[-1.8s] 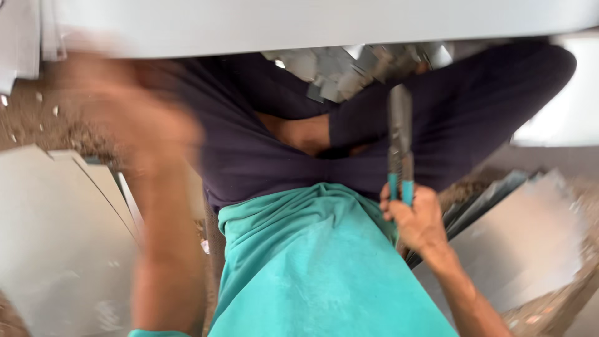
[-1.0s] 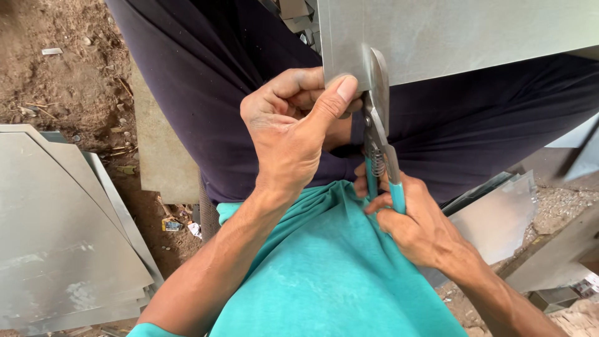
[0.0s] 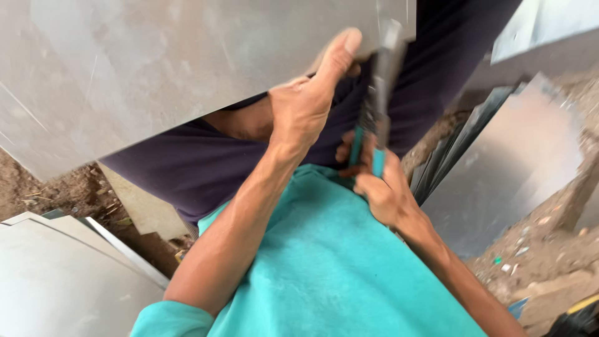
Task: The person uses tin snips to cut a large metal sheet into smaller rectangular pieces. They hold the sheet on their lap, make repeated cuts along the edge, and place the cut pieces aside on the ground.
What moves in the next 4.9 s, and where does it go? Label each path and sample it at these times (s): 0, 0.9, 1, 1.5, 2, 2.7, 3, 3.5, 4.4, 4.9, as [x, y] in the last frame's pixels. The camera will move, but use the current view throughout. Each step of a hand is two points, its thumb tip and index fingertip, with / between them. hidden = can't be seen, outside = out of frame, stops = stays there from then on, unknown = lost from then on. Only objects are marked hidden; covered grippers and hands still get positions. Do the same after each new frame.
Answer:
tin snips with teal handles: [376, 101] [378, 78] [370, 92] [348, 111] [274, 114] [308, 115] [389, 119] [399, 102] [360, 121] [382, 95]
large metal sheet: [187, 61] [155, 59] [146, 60] [210, 36] outside [323, 24] [199, 26] [198, 34] outside [523, 167]
left hand: [348, 56]/[344, 54] [315, 3]/[310, 25] [336, 13]/[326, 25] outside [175, 101]/[187, 95] [176, 54]/[211, 87] [343, 46]/[337, 54] [391, 58]/[387, 47] [280, 33]/[276, 26] [520, 223]/[496, 199]
right hand: [363, 184]/[347, 145] [395, 133]/[392, 127] [384, 150]/[379, 144] [357, 176]/[348, 175] [311, 201]/[281, 166] [346, 182]/[320, 169] [368, 196]/[351, 155] [384, 180]/[367, 149] [371, 176]/[367, 166] [374, 159]/[372, 149]

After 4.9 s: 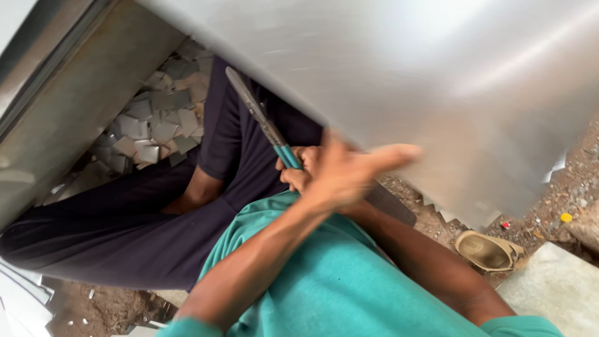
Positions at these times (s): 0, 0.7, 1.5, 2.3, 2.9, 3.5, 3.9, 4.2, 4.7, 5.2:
tin snips with teal handles: [262, 117] [265, 114] [170, 175] [141, 172] [197, 155] [190, 117] [202, 108] [212, 119] [207, 136] [135, 187]
large metal sheet: [431, 80] [374, 71] stops
large metal sheet: [11, 17] [47, 56] [15, 87] [33, 121] [72, 150] [76, 186] [58, 187] [51, 195] [88, 118] [85, 114]
left hand: [409, 152]/[395, 137] outside [25, 238]/[40, 224] [30, 224]/[42, 213] [36, 178]/[75, 186] [137, 108]/[138, 95] [98, 105]/[112, 97] [122, 100]/[133, 91] [6, 256]/[11, 240] [43, 220]/[53, 212]
right hand: [294, 167]/[292, 159] [294, 158]/[284, 158] [219, 205]/[213, 199] [178, 210]/[175, 204] [228, 194]/[215, 178] [217, 182]/[203, 154] [232, 144]/[230, 136] [237, 159]/[233, 156] [248, 184]/[245, 182] [185, 236]/[169, 218]

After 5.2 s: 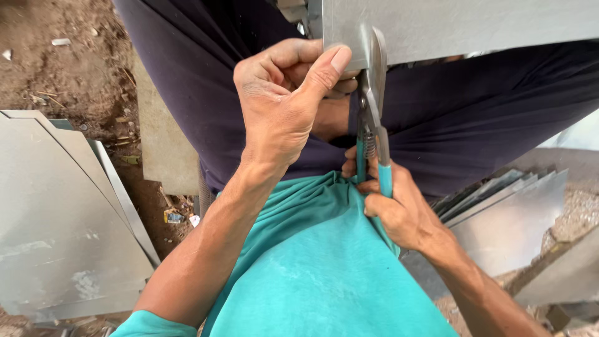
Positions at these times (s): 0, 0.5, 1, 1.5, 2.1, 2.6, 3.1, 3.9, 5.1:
tin snips with teal handles: [373, 110] [372, 114] [468, 156] [463, 140] [453, 148] [454, 160] [380, 132] [383, 120] [433, 116]
large metal sheet: [459, 26] [448, 38] [366, 9] [376, 11] outside [335, 5] [458, 3] [442, 16] [295, 7]
left hand: [340, 56]/[339, 53] outside/[325, 33] [480, 90]/[472, 81] [481, 99]/[480, 86] [536, 67]/[504, 55] [159, 12]/outside [303, 52]/[311, 41] [331, 82]/[332, 76] [436, 71]/[432, 60]
right hand: [371, 205]/[347, 159] [373, 190]/[364, 187] [422, 219]/[412, 173] [426, 211]/[419, 170] [440, 194]/[439, 191] [422, 206]/[416, 198] [384, 218]/[361, 181] [390, 190]/[377, 184] [406, 187]/[396, 160]

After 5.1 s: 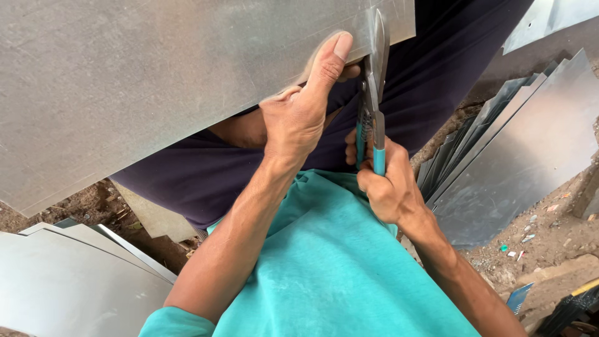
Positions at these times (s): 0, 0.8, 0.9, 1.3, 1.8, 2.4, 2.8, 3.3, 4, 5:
tin snips with teal handles: [373, 94] [354, 97] [360, 109] [305, 135] [297, 118] [396, 127] [398, 103] [405, 99] [379, 99] [370, 105]
large metal sheet: [168, 70] [147, 65] [142, 76] [322, 13] [307, 28] [245, 23] [192, 19] [187, 2] outside [597, 229]
left hand: [336, 61]/[338, 45] [156, 90]/[156, 57] outside [199, 117]/[209, 105] [201, 126]/[208, 116] [302, 57]/[305, 89] [392, 53]/[385, 43] [404, 57]/[395, 48] [325, 66]/[319, 51] [513, 269]/[498, 234]
right hand: [370, 178]/[355, 151] [387, 164]/[384, 158] [383, 170]/[380, 169] [338, 219]/[311, 189] [331, 194]/[319, 187] [388, 197]/[368, 167] [380, 185]/[364, 141] [383, 164]/[376, 160] [397, 166]/[392, 155] [382, 171]/[379, 162]

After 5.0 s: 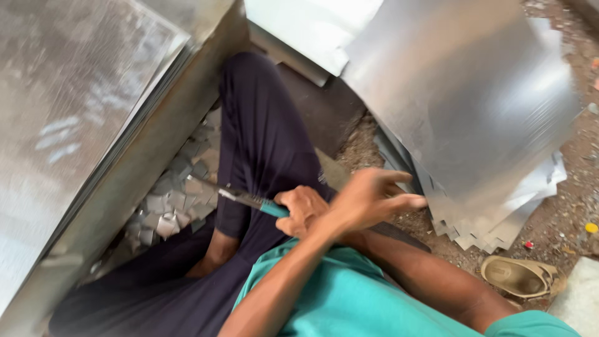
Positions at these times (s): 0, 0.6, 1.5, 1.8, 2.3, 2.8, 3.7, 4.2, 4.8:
tin snips with teal handles: [239, 197] [246, 167] [177, 256] [189, 246] [192, 238] [217, 193] [209, 182] [218, 198] [187, 251]
large metal sheet: [463, 103] [346, 112] stops
large scratched metal sheet: [66, 103] [21, 207] [38, 299] [45, 301] [44, 302] [73, 282] [28, 311] outside [44, 306]
left hand: [419, 200]/[407, 176] [79, 276]/[51, 286] [111, 309]/[117, 299] [106, 312]/[114, 301] [49, 304]/[89, 302] [151, 202]/[152, 195] [88, 234]/[99, 224] outside/[56, 323] [105, 312]/[106, 301]
right hand: [288, 218]/[289, 212] [286, 193]/[284, 187] [220, 291]/[206, 270] [227, 278]/[221, 264] [233, 257]/[233, 258] [250, 246]/[235, 227] [239, 195]/[237, 186] [257, 217]/[256, 216] [231, 286]/[220, 271]

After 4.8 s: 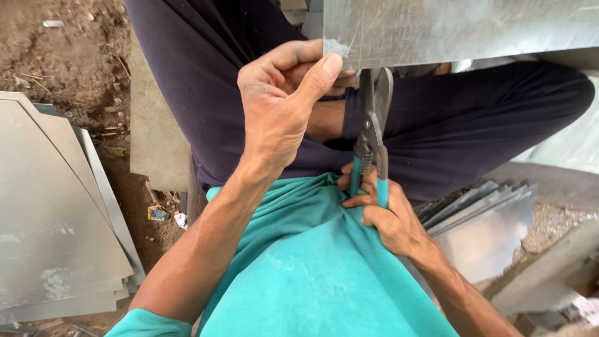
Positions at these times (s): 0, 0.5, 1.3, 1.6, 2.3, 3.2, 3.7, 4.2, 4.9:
tin snips with teal handles: [373, 133] [373, 118] [441, 171] [440, 159] [440, 160] [395, 128] [392, 110] [396, 119] [444, 133]
large scratched metal sheet: [459, 30] [440, 30] [375, 3] [392, 12] outside [531, 7] [488, 13] [498, 43] [383, 9]
left hand: [327, 61]/[330, 48] [336, 63]/[341, 57] [446, 90]/[440, 95] [473, 113]/[466, 100] [481, 113]/[483, 102] [360, 54]/[366, 49] [360, 57]/[366, 51] outside/[380, 11] [473, 90]/[471, 75]
right hand: [368, 219]/[343, 173] [367, 204]/[347, 163] [407, 232]/[398, 189] [402, 216]/[400, 171] [436, 204]/[433, 199] [383, 208]/[363, 176] [387, 187]/[369, 150] [389, 182]/[379, 177] [405, 192]/[400, 152]

